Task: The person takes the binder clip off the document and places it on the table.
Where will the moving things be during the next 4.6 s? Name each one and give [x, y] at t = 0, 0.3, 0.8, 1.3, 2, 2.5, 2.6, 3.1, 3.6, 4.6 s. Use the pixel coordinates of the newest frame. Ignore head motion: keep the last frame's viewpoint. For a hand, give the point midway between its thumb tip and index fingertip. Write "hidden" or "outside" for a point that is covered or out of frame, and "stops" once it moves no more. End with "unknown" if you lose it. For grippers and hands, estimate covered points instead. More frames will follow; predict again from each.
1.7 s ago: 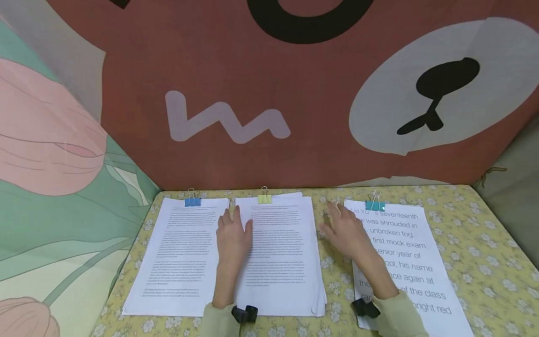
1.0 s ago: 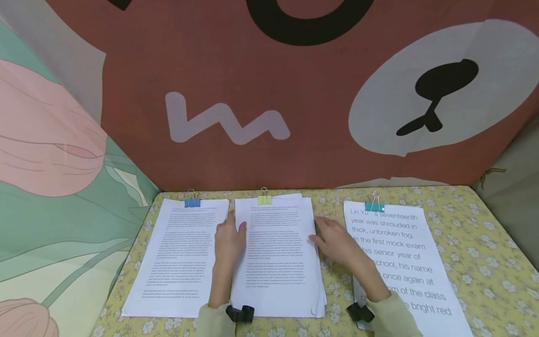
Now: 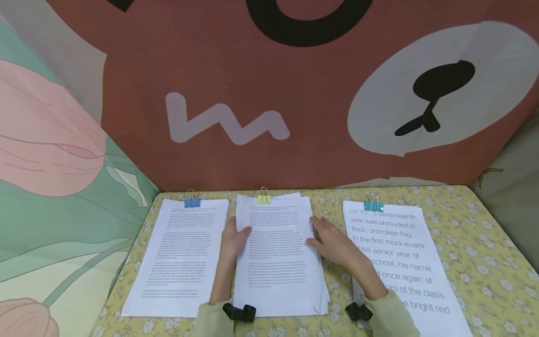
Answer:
small-print paper stack: [279, 255] [279, 253] [279, 251] [278, 255] [280, 258] [280, 254] [278, 254] [272, 249] [270, 248] [278, 249]
yellow binder clip: [264, 198] [265, 197] [273, 189] [284, 189] [291, 193] [315, 188] [319, 196] [333, 237] [334, 244] hidden
left hand: [246, 221] [247, 221] [253, 215] [259, 214] [269, 216] [261, 213] [258, 212] [248, 209] [246, 209] [254, 209]
right hand: [313, 228] [310, 214] [285, 177] [287, 169] [299, 167] [325, 162] [327, 169] [331, 208] [330, 218] [316, 191]

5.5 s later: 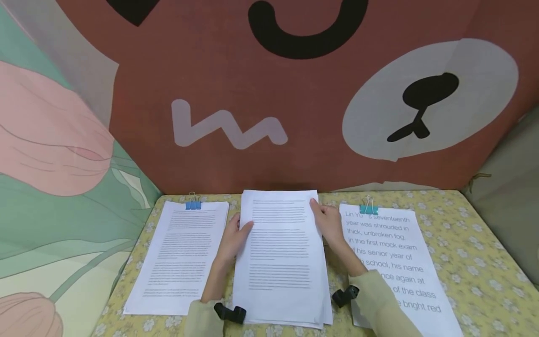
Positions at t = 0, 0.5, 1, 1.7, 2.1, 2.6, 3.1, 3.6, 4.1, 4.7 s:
small-print paper stack: [280, 256] [276, 255] [267, 254] stops
left hand: [253, 218] [246, 219] [237, 217] [271, 211] [309, 215] [345, 230] [360, 242] [366, 247] [367, 254] [358, 252]
right hand: [316, 211] [319, 207] [353, 207] [379, 213] [389, 214] [402, 217] [407, 217] [411, 218] [418, 222] [425, 227]

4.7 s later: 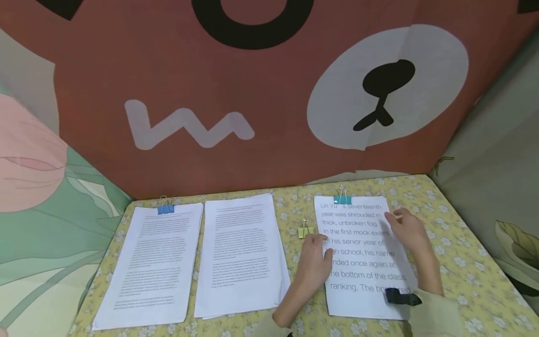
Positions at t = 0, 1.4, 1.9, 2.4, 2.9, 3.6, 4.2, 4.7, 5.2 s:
large-print paper stack: [363, 255] [366, 249] [353, 241] [332, 250] [324, 257] [325, 257] [327, 256] [333, 252] [360, 245]
teal binder clip: [343, 199] [347, 190] [334, 178] [308, 185] [307, 191] [308, 191] [315, 178] [349, 191] [381, 204]
left hand: [332, 244] [335, 241] [322, 232] [305, 223] [298, 220] [301, 220] [312, 233] [318, 227] [338, 224]
right hand: [396, 214] [401, 214] [391, 202] [365, 204] [367, 185] [304, 171] [329, 156] [366, 166] [401, 175]

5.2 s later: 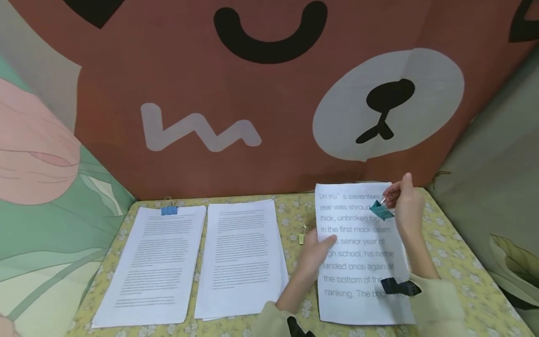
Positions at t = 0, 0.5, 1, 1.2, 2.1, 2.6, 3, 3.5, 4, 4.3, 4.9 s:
teal binder clip: [382, 211] [407, 239] [418, 264] [422, 269] stops
left hand: [339, 230] [341, 235] [332, 231] [326, 238] [267, 225] [181, 232] [141, 248] [128, 255] [124, 256] [120, 256] [122, 261]
right hand: [400, 185] [423, 214] [429, 240] [431, 243] [385, 204] [279, 203] [228, 224] [204, 243] [197, 250] [199, 250] [195, 265]

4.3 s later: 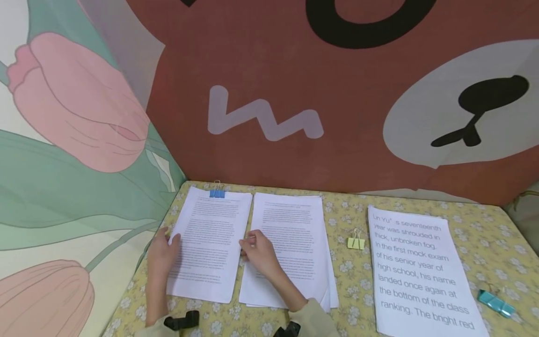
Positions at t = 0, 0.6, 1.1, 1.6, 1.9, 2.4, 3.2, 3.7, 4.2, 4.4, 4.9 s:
small-print paper stack: [208, 243] [209, 244] [209, 244] [211, 237] [216, 232] [237, 225] [297, 238] [325, 242] [324, 239] [321, 237] [323, 235]
blue binder clip: [217, 194] [217, 195] [213, 194] [216, 187] [220, 176] [238, 166] [293, 173] [314, 178] [314, 178] [313, 173] [321, 174]
left hand: [172, 232] [173, 237] [178, 240] [184, 234] [188, 228] [207, 221] [264, 229] [290, 226] [291, 218] [289, 215] [293, 214]
right hand: [244, 238] [240, 252] [239, 251] [245, 245] [252, 240] [275, 228] [332, 213] [356, 217] [358, 217] [362, 214] [385, 203]

